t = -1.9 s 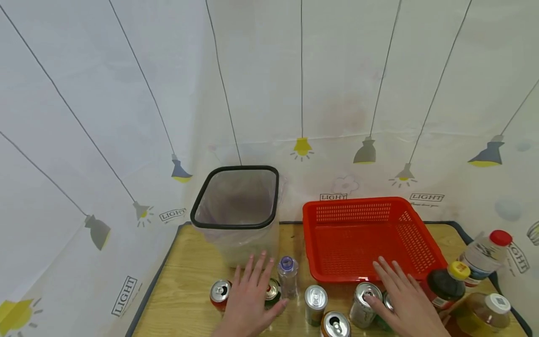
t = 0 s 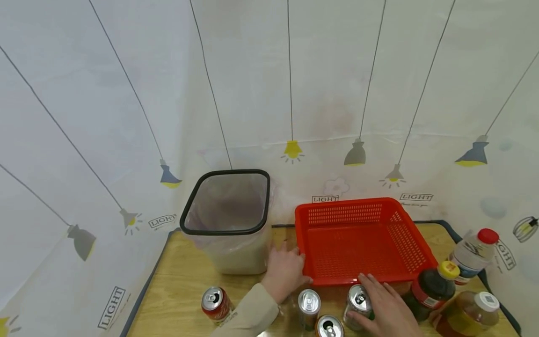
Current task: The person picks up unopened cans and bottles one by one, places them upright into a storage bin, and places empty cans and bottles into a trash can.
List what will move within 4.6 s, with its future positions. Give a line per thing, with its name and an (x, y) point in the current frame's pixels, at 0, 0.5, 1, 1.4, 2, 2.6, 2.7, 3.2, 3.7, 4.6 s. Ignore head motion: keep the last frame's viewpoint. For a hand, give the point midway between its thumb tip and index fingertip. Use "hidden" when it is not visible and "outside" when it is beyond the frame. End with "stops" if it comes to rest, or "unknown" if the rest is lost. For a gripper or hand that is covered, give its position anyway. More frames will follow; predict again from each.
pink and silver energy drink can: (357, 307) (357, 307) (360, 299) (359, 254) (329, 213) (321, 218) (321, 220) stops
right hand: (349, 291) (348, 293) (352, 283) (352, 239) (322, 197) (318, 205) (317, 206) (313, 210) (310, 202) (348, 196)

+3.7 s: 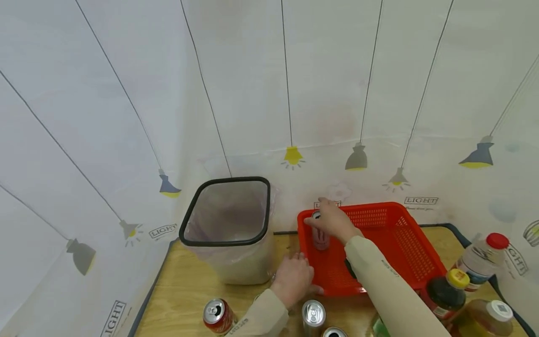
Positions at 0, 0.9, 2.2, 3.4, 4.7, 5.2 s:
cola bottle with yellow cap: (444, 296) (444, 296) (444, 296) (433, 299) (456, 288) (435, 256)
right hand: (312, 208) (350, 202) (455, 244) (422, 270) (443, 256) (419, 226)

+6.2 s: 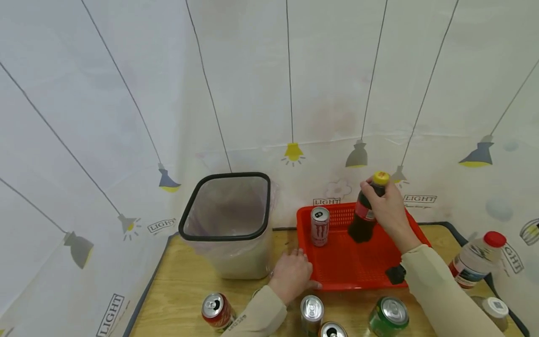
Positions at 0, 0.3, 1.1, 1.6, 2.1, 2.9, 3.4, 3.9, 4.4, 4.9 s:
cola bottle with yellow cap: (367, 208) (357, 209) (340, 218) stops
right hand: (362, 182) (349, 183) (335, 193) (331, 196) (339, 190) (367, 179) (389, 202) (445, 214) (489, 223) (493, 228)

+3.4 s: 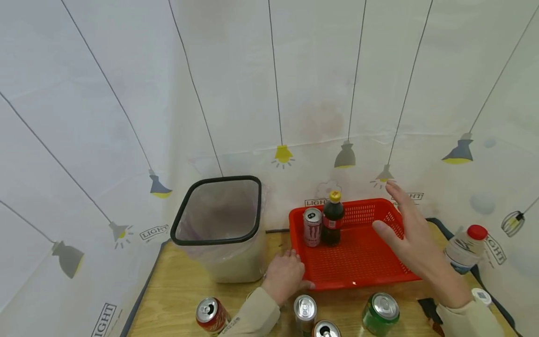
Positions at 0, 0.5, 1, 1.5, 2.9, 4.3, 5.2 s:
clear water bottle with red cap: (461, 253) (461, 253) (461, 253) (461, 253) (459, 258) hidden (415, 219)
right hand: (374, 200) (427, 210) (470, 217) (475, 222) (454, 237) unknown

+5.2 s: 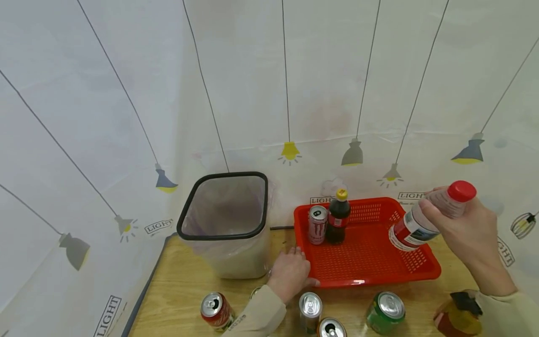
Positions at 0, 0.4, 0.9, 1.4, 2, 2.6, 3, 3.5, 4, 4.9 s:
clear water bottle with red cap: (428, 219) (396, 208) (377, 209) (366, 212) (361, 216) stops
right hand: (422, 196) (393, 187) (369, 190) (360, 194) (354, 196) (357, 192) (371, 186) (382, 188) (387, 205) (446, 242)

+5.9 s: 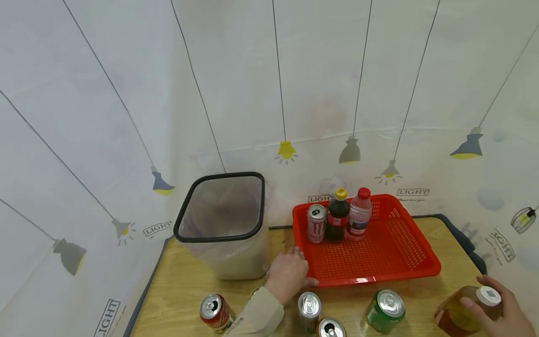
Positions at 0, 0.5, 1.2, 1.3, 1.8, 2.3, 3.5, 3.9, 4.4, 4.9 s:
amber tea bottle with white cap: (466, 312) (465, 311) (471, 308) (471, 304) (461, 270) (426, 227) (386, 212) (382, 217) stops
right hand: (465, 278) (453, 286) (451, 280) (454, 277) (455, 245) (416, 210) (375, 201) (372, 206) (371, 207) (390, 215)

